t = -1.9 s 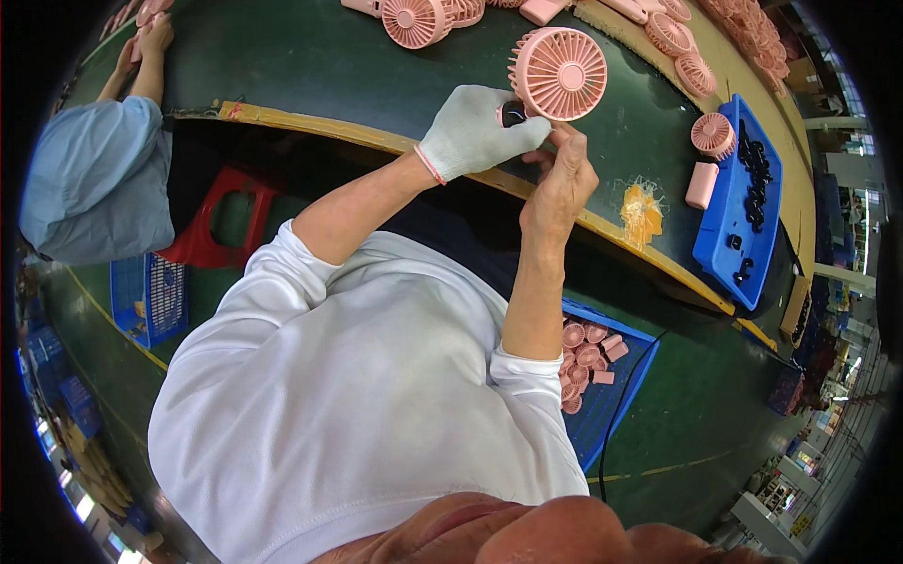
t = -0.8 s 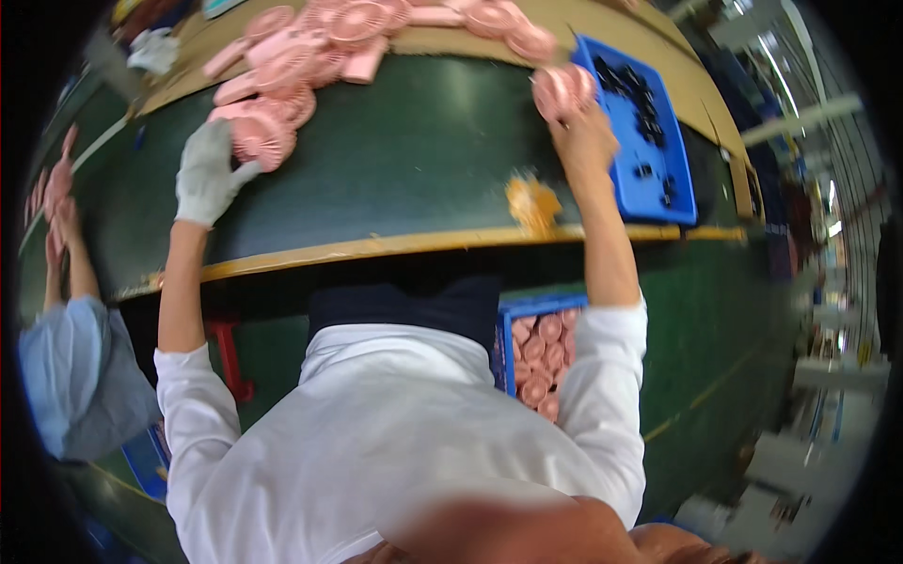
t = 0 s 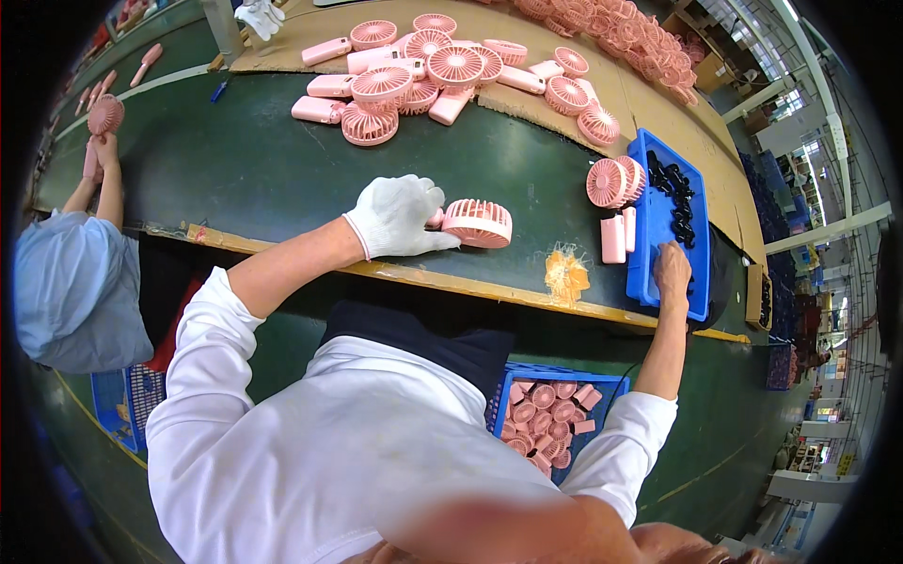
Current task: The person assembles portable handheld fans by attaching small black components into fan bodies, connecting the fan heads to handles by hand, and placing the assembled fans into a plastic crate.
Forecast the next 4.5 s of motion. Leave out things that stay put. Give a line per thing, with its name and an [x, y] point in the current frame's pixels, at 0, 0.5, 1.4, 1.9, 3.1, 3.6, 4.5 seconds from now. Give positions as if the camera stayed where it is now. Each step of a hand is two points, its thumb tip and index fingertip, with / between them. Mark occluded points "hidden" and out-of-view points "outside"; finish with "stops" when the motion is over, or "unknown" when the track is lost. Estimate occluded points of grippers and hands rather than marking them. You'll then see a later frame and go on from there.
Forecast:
pink handheld fan: [463, 221] [471, 225] [462, 184] [472, 197] [590, 180] stops
pink handheld fan: hidden hidden [253, 136] [253, 136] [261, 111] [290, 167] [335, 149]
small black plastic cap: hidden hidden [445, 211] [467, 225] [590, 192] stops
left hand: [446, 243]/[421, 217] [455, 244]/[426, 225] [464, 222]/[445, 219] [458, 226]/[457, 214] [244, 125]/[245, 113] [286, 187]/[261, 180] [307, 151]/[315, 179]
right hand: [657, 256]/[661, 247] [670, 264]/[671, 257] [466, 212]/[451, 220] [481, 194]/[453, 192] [684, 256]/[683, 254] [686, 257]/[687, 255] [437, 257]/[453, 247]

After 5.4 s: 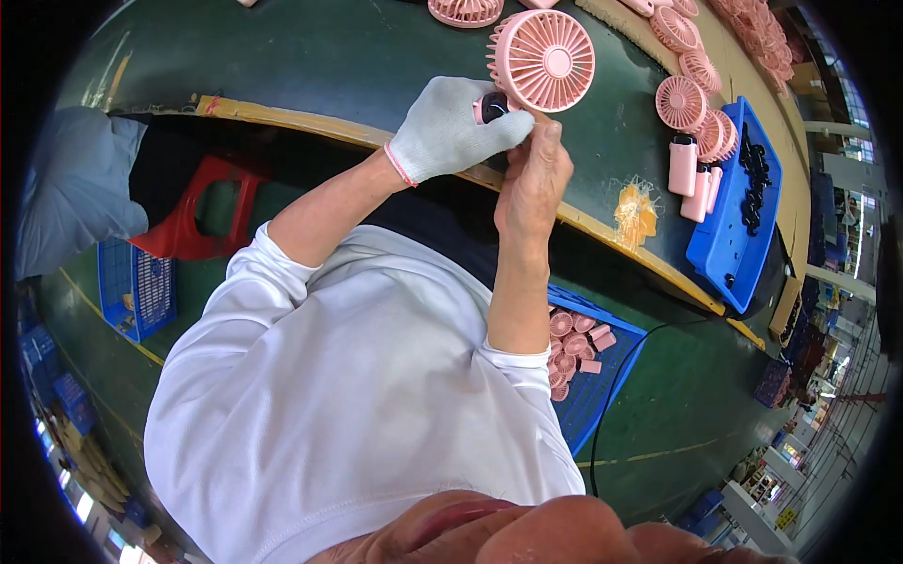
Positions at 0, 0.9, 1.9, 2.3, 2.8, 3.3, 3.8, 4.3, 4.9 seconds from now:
pink handheld fan: [703, 158] [703, 158] [693, 139] [679, 171] [680, 145] [715, 213] [709, 292] [563, 389] hidden
pink handheld fan: [681, 124] [681, 124] [667, 76] [645, 103] [638, 94] [673, 163] [692, 236] [559, 356] hidden
pink handheld fan: [533, 73] [659, 119] [635, 92] [606, 122] [603, 139] [621, 184] [638, 217] [508, 366] hidden
small black plastic cap: [494, 107] hidden hidden hidden [612, 154] [621, 213] [625, 243] [507, 387] hidden
left hand: [517, 117]/[504, 112] [503, 103]/[522, 106] [520, 131]/[529, 119] [515, 145]/[528, 131] [525, 197]/[537, 178] [535, 183]/[542, 167] [533, 177]/[540, 167] [523, 144]/[533, 141] [478, 42]/[472, 11]
right hand: [555, 124]/[519, 105] [641, 127]/[667, 136] [618, 108]/[643, 95] [585, 138]/[605, 118] [596, 166]/[622, 137] [612, 205]/[652, 196] [617, 231]/[654, 232] [502, 378]/[526, 385] [521, 396]/[530, 404]

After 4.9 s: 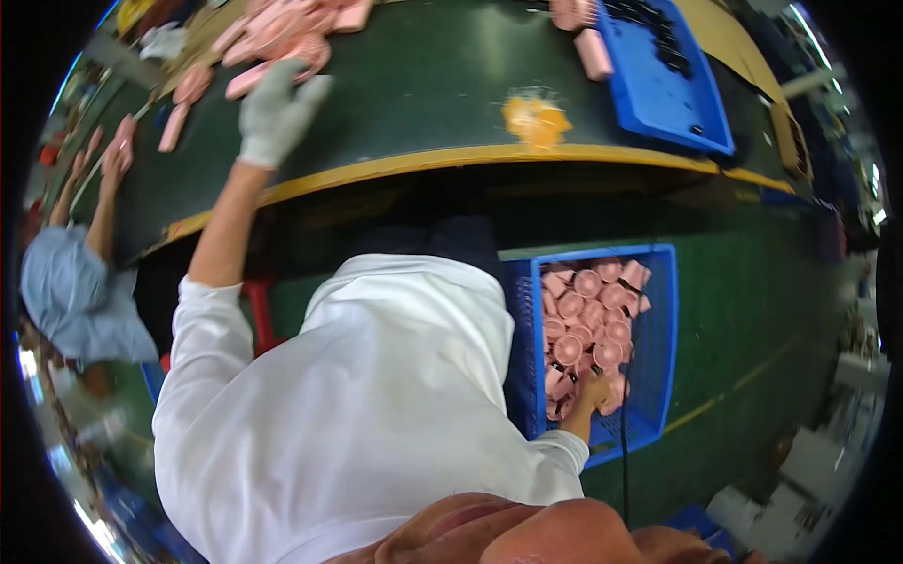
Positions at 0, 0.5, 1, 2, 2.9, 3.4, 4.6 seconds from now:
pink handheld fan: [293, 62] [321, 64] [398, 86] [388, 62] [350, 11] [362, 11] [370, 27]
small black plastic cap: hidden hidden hidden hidden [401, 49] [356, 75] hidden
left hand: [322, 81]/[307, 63] [320, 77]/[307, 74] [393, 129]/[387, 78] [412, 88]/[386, 110] [389, 66]/[379, 50] [374, 72]/[378, 73] [338, 73]/[367, 64]
right hand: [587, 370]/[600, 374] [554, 220]/[567, 209] [627, 48]/[644, 54] [612, 12]/[609, 5] [403, 45]/[403, 44] [366, 69]/[368, 74] [352, 58]/[378, 11]

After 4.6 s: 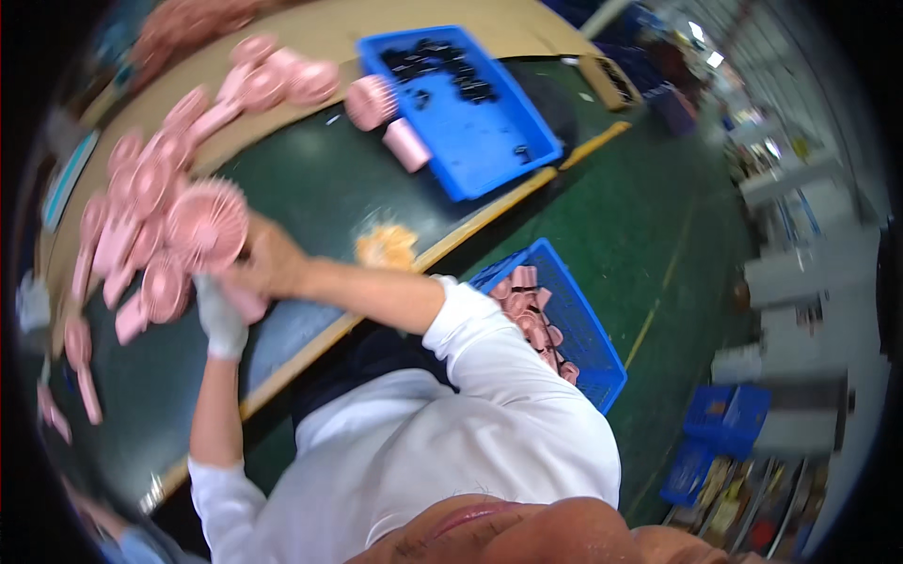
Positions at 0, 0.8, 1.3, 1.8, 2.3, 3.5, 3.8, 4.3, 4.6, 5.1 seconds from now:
pink handheld fan: [216, 243] [295, 186] [348, 141] [348, 141] [348, 141] [348, 141] [348, 141] [340, 129] [324, 167] [385, 284]
pink handheld fan: [155, 293] [155, 293] [172, 263] [245, 273] [231, 233] [270, 235] [344, 142] [340, 155] [340, 201] [398, 318]
small black plastic cap: hidden hidden hidden hidden hidden hidden hidden hidden [350, 159] [418, 282]
small black plastic cap: hidden hidden hidden hidden [338, 209] [294, 260] [366, 156] hidden hidden hidden
left hand: [202, 266]/[221, 241] [200, 287]/[179, 269] [159, 282]/[140, 263] [251, 305]/[221, 287] [233, 252]/[241, 269] [257, 258]/[276, 245] [278, 246]/[302, 239] [275, 266]/[279, 255] [199, 255]/[184, 244] [368, 409]/[396, 399]
right hand: [214, 271]/[211, 204] [297, 186]/[322, 161] [429, 83]/[437, 80] [450, 89]/[446, 85] [343, 211]/[342, 202] [264, 264]/[264, 244] [338, 173]/[352, 151] [364, 175]/[373, 155] [381, 197]/[384, 186] [434, 290]/[438, 293]

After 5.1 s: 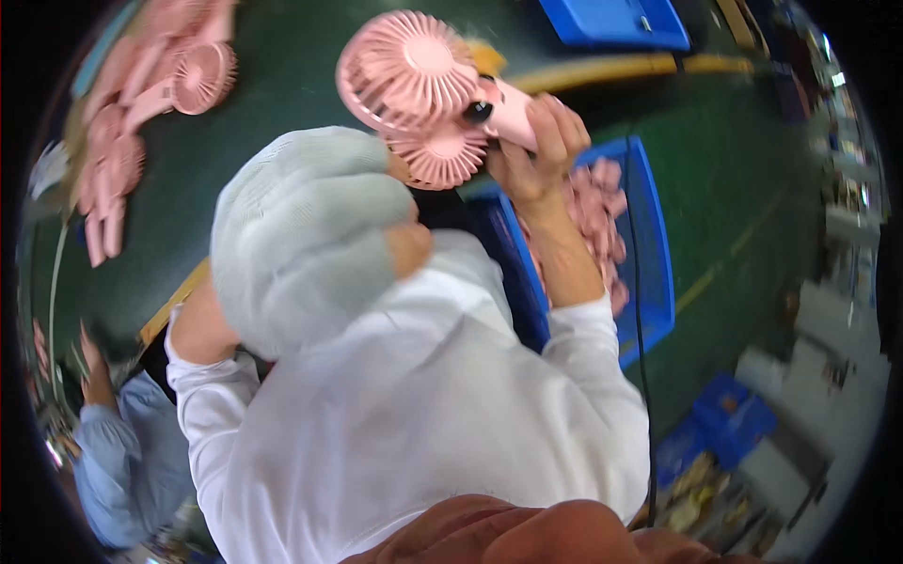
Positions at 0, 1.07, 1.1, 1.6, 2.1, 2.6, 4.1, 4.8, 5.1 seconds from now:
pink handheld fan: [190, 82] [190, 82] [190, 82] [314, 43] [400, 51] [396, 48] [389, 40] [261, 11] [205, 6]
left hand: [367, 247]/[406, 230] [339, 110]/[349, 88] [285, 93]/[288, 72] [288, 81]/[251, 83] [383, 84]/[341, 82] [383, 82]/[345, 79] [373, 68]/[334, 65] [289, 22]/[297, 46] [237, 7]/[253, 9]
right hand: [497, 126]/[502, 128] [564, 263]/[572, 260] [554, 251]/[562, 247] outside outside outside outside outside outside

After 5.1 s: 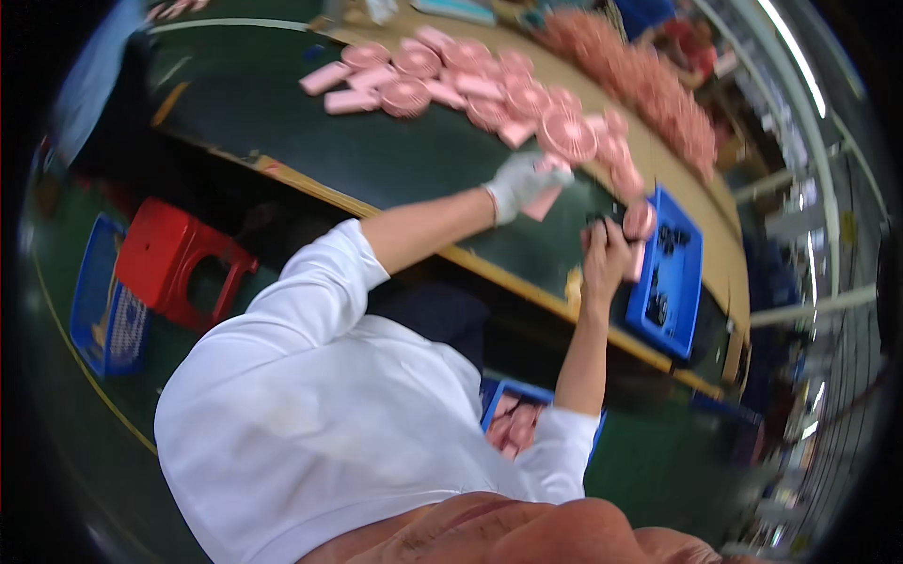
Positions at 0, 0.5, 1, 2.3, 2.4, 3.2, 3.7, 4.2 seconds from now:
pink handheld fan: [560, 152] [552, 160] [552, 163] [627, 240] stops
pink handheld fan: [388, 99] [388, 99] [388, 99] [402, 103] [407, 105] [453, 169] [489, 193] [496, 193]
small black plastic cap: [598, 223] [564, 205] [528, 188] hidden hidden [625, 257] stops
left hand: [563, 172]/[561, 180] [543, 164]/[533, 196] [544, 190]/[526, 198] [396, 89]/[366, 87] [395, 93]/[373, 89] [440, 180]/[432, 156] [474, 205]/[450, 191] [481, 206]/[458, 191]
right hand: [596, 224]/[593, 223] [536, 186]/[544, 178] [558, 185]/[535, 188] [626, 248]/[640, 262] [643, 261]/[656, 277] [661, 325]/[670, 317] [659, 335]/[672, 334] [681, 318]/[686, 320]

